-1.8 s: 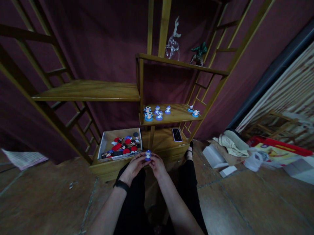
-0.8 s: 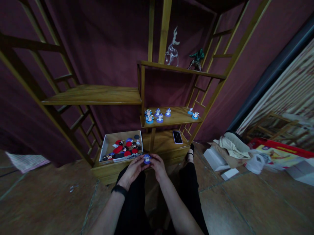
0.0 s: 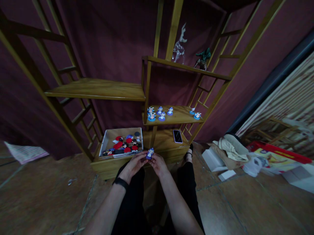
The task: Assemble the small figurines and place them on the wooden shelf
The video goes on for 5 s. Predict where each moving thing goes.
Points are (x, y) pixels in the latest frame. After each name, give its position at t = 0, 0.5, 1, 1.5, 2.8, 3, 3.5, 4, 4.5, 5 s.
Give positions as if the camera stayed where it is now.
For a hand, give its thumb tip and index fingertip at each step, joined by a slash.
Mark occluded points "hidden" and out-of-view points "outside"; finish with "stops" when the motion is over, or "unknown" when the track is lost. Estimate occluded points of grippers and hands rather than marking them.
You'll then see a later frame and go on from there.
small white and purple figurine with a purple base: (150, 154) (148, 155) (149, 155) (149, 155) (142, 151) (135, 150) (123, 154) (120, 154) (120, 156) (120, 157)
left hand: (146, 156)/(147, 152) (148, 157)/(148, 153) (148, 157)/(148, 153) (146, 155)/(146, 154) (139, 152)/(139, 151) (132, 153)/(132, 150) (121, 159)/(120, 154) (120, 159)/(118, 155) (120, 160)/(118, 157) (122, 160)/(120, 158)
right hand: (151, 156)/(151, 155) (149, 157)/(149, 155) (150, 157)/(149, 155) (153, 155)/(151, 155) (145, 150)/(144, 151) (138, 150)/(138, 150) (126, 153)/(127, 152) unknown

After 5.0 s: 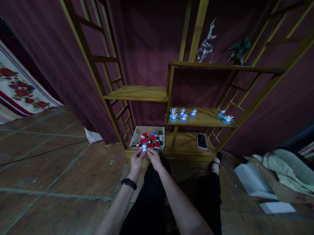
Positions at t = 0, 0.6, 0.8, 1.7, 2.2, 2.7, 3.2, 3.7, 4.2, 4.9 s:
small white and purple figurine with a purple base: (144, 149) (144, 150) (144, 150) (141, 152) (140, 152) (142, 152) (144, 153) (143, 155) (144, 155) (139, 155)
right hand: (148, 151)/(146, 149) (147, 153)/(145, 151) (147, 153)/(144, 151) (146, 153)/(144, 151) (146, 154)/(144, 151) (143, 155)/(144, 148) (144, 156)/(143, 152) stops

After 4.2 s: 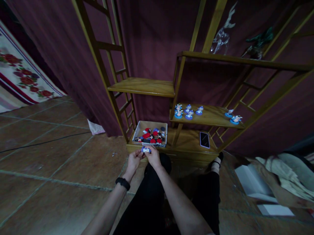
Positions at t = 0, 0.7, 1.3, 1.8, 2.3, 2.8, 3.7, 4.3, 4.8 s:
left hand: (145, 153)/(145, 151) (140, 154)/(139, 152) (142, 153)/(140, 151) (144, 151)/(138, 149) (141, 151)/(138, 150) (143, 150)/(141, 148) (143, 150)/(141, 152) stops

